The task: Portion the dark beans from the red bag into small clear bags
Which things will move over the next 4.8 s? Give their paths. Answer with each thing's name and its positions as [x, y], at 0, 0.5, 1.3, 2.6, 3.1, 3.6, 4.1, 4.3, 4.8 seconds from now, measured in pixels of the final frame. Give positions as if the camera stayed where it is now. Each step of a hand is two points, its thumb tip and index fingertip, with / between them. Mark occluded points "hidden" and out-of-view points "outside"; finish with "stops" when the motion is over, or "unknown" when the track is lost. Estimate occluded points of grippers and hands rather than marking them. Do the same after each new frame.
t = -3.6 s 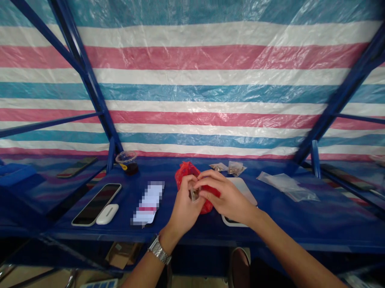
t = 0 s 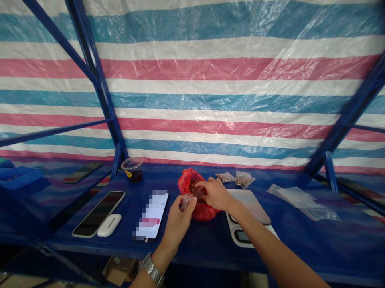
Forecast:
small clear zip bag with beans: [186, 202] [183, 198] [179, 197] hidden [179, 199] [180, 198] [190, 202] [189, 200] [186, 198]
left hand: [195, 197]/[193, 202] [190, 189]/[192, 192] [187, 192]/[183, 191] unknown
right hand: [201, 195]/[196, 188] [209, 195]/[198, 191] [205, 200]/[197, 194] [210, 193]/[200, 186] [204, 194]/[194, 192] [206, 192]/[198, 187] [206, 196]/[190, 192] [205, 190]/[195, 185] [194, 206]/[192, 201]

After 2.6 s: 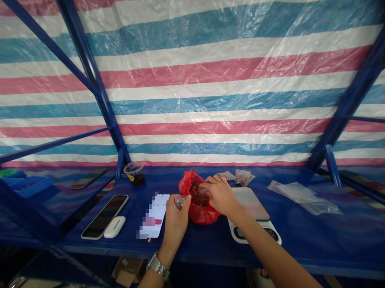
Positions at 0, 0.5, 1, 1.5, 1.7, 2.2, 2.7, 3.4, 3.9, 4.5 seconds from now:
small clear zip bag with beans: hidden [180, 200] [181, 199] [191, 202] [189, 201] [186, 198] [241, 197] [244, 203] [244, 203] [240, 197]
small clear scoop cup: [203, 193] [199, 194] [199, 189] [195, 196] [197, 188] [196, 190] stops
right hand: [210, 192]/[200, 187] [204, 194]/[195, 192] [205, 191]/[197, 187] [205, 195]/[189, 192] [204, 190]/[194, 185] [193, 205]/[190, 201] [244, 184]/[242, 186] [266, 184]/[259, 183] [259, 184]/[251, 184] [242, 186]/[239, 187]

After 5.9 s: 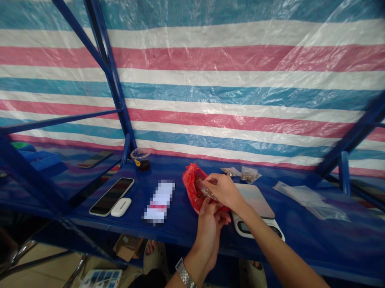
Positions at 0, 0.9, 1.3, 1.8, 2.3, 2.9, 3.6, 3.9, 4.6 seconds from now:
small clear zip bag with beans: [209, 193] [216, 188] [223, 199] [247, 196] [247, 196] [247, 196] [247, 196] [239, 200] [209, 195]
left hand: [219, 199]/[219, 198] [218, 198]/[209, 184] [219, 194]/[219, 190] [218, 195]/[217, 195] [221, 199]/[220, 199] [223, 201]/[222, 201] [226, 202]/[225, 202] [231, 200]/[222, 191] [207, 191]/[214, 198]
right hand: [205, 181]/[203, 185] [227, 181]/[223, 183] [236, 185]/[232, 188] [265, 183]/[260, 184] [280, 185]/[269, 185] [272, 183]/[263, 183] [251, 185]/[249, 184] [240, 188]/[236, 183] [207, 182]/[203, 178]

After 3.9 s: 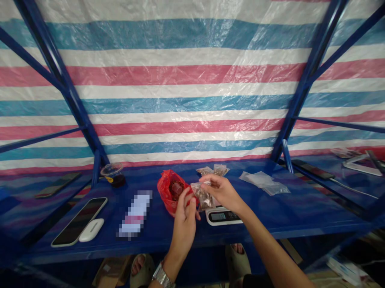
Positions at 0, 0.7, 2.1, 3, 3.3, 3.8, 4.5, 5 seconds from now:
small clear zip bag with beans: [203, 196] [181, 197] [215, 193] [220, 194] stops
left hand: [194, 197]/[191, 191] [177, 194]/[185, 199] [185, 202]/[181, 186] [190, 202]/[191, 193] stops
right hand: [201, 185]/[200, 182] [178, 186]/[176, 183] [220, 181]/[219, 181] [235, 178]/[231, 178] [233, 178]/[229, 179] [230, 179]/[225, 179] [225, 180]/[221, 181] [224, 180]/[221, 181]

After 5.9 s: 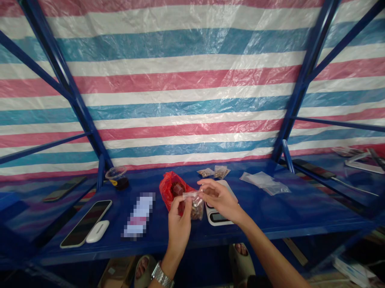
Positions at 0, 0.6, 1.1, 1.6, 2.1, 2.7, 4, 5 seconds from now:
small clear zip bag with beans: [195, 205] [193, 204] [193, 204] [193, 206] [192, 206] [192, 208] [192, 208] [224, 174]
left hand: [190, 197]/[191, 200] [191, 197]/[194, 195] [192, 199]/[195, 196] [193, 199]/[196, 197] [191, 199]/[192, 198] [190, 201]/[191, 205] [187, 200]/[189, 204] [181, 195]/[186, 199]
right hand: [199, 195]/[198, 185] [197, 193]/[197, 185] [198, 192]/[197, 185] [195, 195]/[194, 188] [194, 196]/[193, 186] [191, 201]/[191, 191] [194, 200]/[195, 190] [231, 171]/[228, 169]

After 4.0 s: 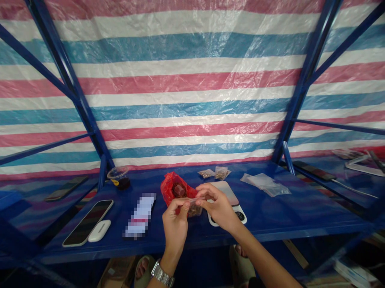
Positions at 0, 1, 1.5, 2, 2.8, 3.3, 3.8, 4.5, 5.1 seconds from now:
small clear zip bag with beans: [194, 208] [225, 175] stops
small clear scoop cup: [179, 190] [179, 190] [179, 190] [179, 190] [179, 190] [179, 190] [178, 190] [188, 191] [185, 194]
small empty clear zip bag: hidden hidden [256, 179] [253, 171] [186, 209] [193, 222] [178, 212] [164, 204] [165, 199]
left hand: [189, 200]/[191, 205] [183, 195]/[187, 199] [179, 196]/[184, 202] [188, 200]/[192, 204] [192, 205]/[194, 205] [198, 229]/[199, 208] unknown
right hand: [196, 200]/[197, 191] [232, 172]/[229, 170] [248, 172]/[247, 171] [251, 164]/[249, 164] [196, 210]/[190, 205] [198, 214]/[200, 222] [176, 190]/[177, 190] [195, 193]/[186, 196] [191, 197]/[179, 196]

